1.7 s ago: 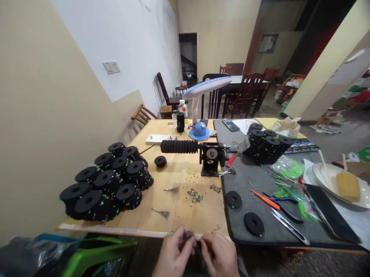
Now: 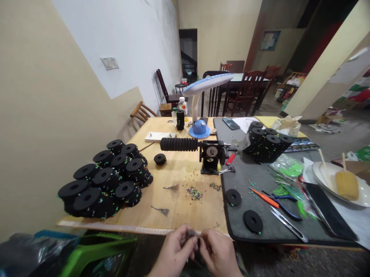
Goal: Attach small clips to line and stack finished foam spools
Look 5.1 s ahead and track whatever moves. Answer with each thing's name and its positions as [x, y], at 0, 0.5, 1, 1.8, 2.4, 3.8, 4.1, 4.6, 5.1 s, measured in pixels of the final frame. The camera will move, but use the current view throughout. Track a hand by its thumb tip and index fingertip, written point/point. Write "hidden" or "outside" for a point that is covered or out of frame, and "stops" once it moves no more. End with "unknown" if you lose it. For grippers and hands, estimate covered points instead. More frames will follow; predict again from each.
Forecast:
small gray bundle of line clips: [191, 232] [192, 235] [193, 236] [188, 234] [171, 224] [176, 219] [180, 218] [179, 213] [184, 213]
left hand: [201, 237]/[196, 243] [203, 240]/[197, 244] [201, 241]/[197, 245] [196, 238]/[196, 246] [181, 225]/[180, 231] [186, 221]/[186, 227] [189, 219]/[189, 225] [191, 215]/[190, 221] [198, 214]/[196, 211]
right hand: [203, 238]/[202, 247] [208, 234]/[204, 244] [207, 234]/[205, 246] [201, 240]/[199, 251] [212, 225]/[213, 234] [192, 230]/[190, 234] [195, 222]/[192, 219] [191, 219]/[197, 227] [205, 206]/[205, 211]

